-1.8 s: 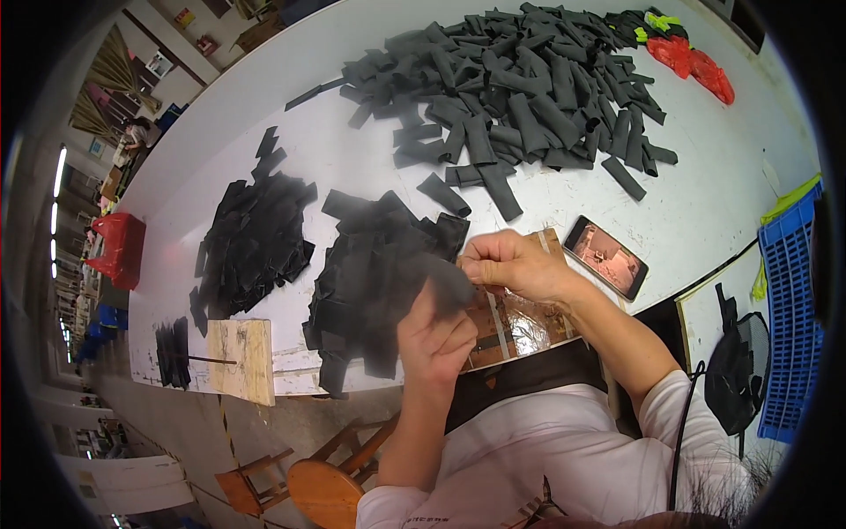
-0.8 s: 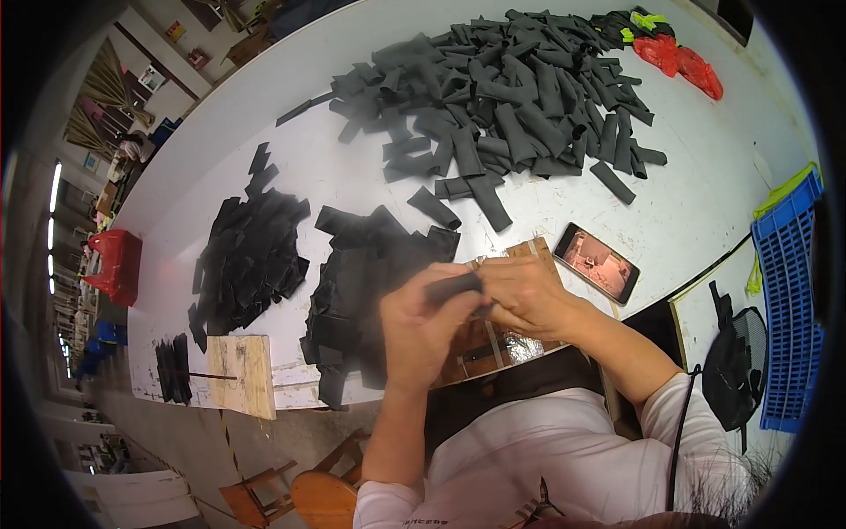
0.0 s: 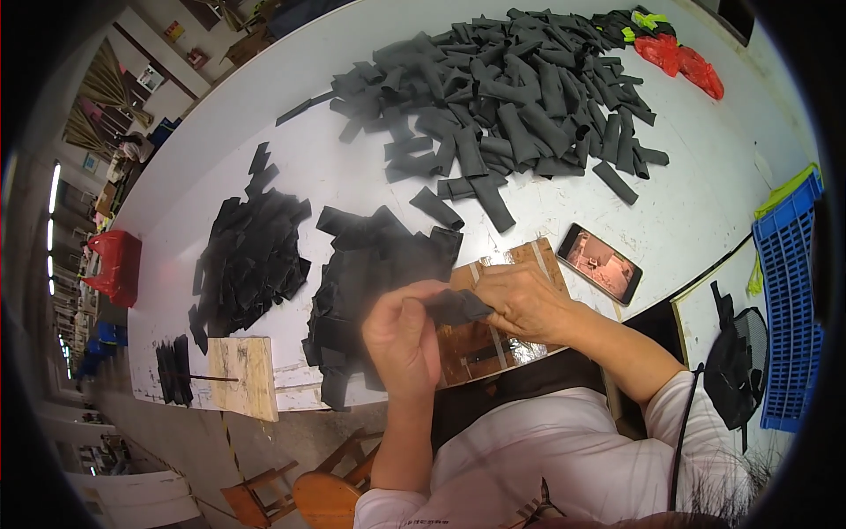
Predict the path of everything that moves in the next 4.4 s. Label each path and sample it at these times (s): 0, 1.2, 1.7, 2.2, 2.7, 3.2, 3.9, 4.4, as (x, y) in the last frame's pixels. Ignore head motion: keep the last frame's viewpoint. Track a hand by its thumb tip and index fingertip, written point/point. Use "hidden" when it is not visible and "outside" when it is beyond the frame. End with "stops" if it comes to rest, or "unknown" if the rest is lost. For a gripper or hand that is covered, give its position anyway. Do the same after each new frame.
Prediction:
left hand: (412, 304)/(424, 292) (407, 228)/(392, 230) (396, 226)/(384, 227) (397, 226)/(384, 225) (413, 227)/(400, 226) (418, 231)/(404, 230) (415, 234)/(403, 234) (403, 225)/(390, 227)
right hand: (463, 319)/(476, 308) (574, 384)/(572, 385) (584, 376)/(581, 379) (583, 375)/(582, 377) (580, 376)/(578, 379) (571, 378)/(571, 380) (578, 399)/(577, 396) unknown

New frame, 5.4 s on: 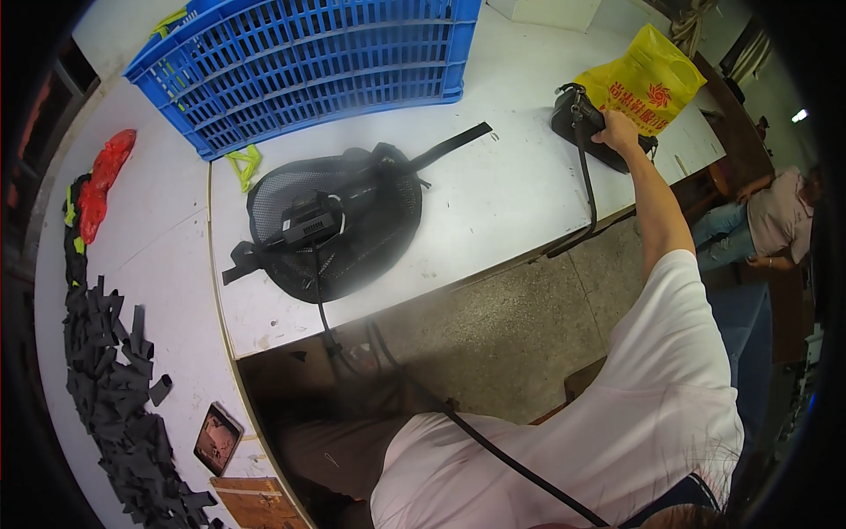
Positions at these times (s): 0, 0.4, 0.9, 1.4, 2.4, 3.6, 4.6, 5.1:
black leather handbag: (591, 131) (588, 149) stops
right hand: (597, 140)/(604, 123) (591, 156)/(590, 133) (587, 153)/(583, 134) (588, 149)/(589, 128) (519, 366)/(508, 350) (496, 363)/(495, 353) (492, 366)/(490, 356) (493, 369)/(491, 360)

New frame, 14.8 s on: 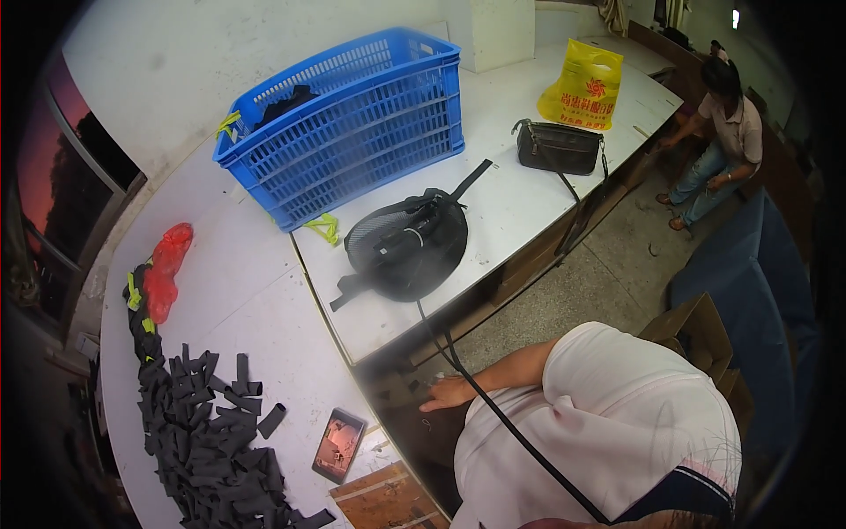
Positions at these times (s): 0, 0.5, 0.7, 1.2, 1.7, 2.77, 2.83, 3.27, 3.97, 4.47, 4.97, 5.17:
black fabric sleeve: hidden hidden hidden hidden outside outside outside (411, 523) outside outside outside outside
right hand: (421, 409)/(440, 400) (420, 410)/(440, 402) (419, 411)/(437, 401) (419, 410)/(438, 402) (443, 419)/(436, 410) outside outside (403, 528)/(401, 528) outside outside outside outside

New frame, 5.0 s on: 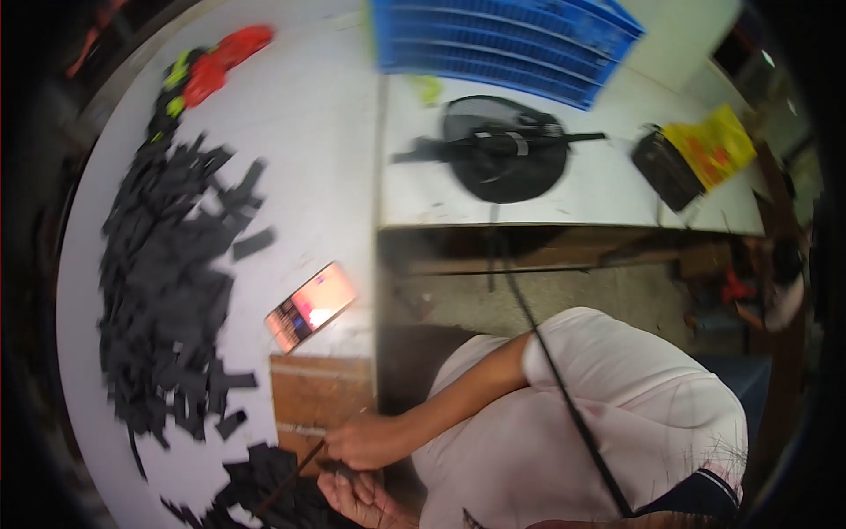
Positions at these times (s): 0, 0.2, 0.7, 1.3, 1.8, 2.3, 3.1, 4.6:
black fabric sleeve: (340, 468) (341, 457) (366, 490) (332, 497) (275, 511) (281, 482) (291, 485) (286, 459)
left hand: (329, 483)/(339, 467) (353, 480)/(338, 476) (363, 503)/(341, 487) (337, 500)/(328, 503) (257, 515)/(232, 491) (277, 486)/(258, 478) (286, 495)/(271, 477) (290, 463)/(278, 461)
right hand: (351, 461)/(346, 456) (356, 470)/(356, 472) (353, 478)/(364, 478) (329, 497)/(325, 489) (251, 495)/(268, 491) (266, 478)/(282, 476) (274, 478)/(292, 476) (306, 456)/(303, 451)

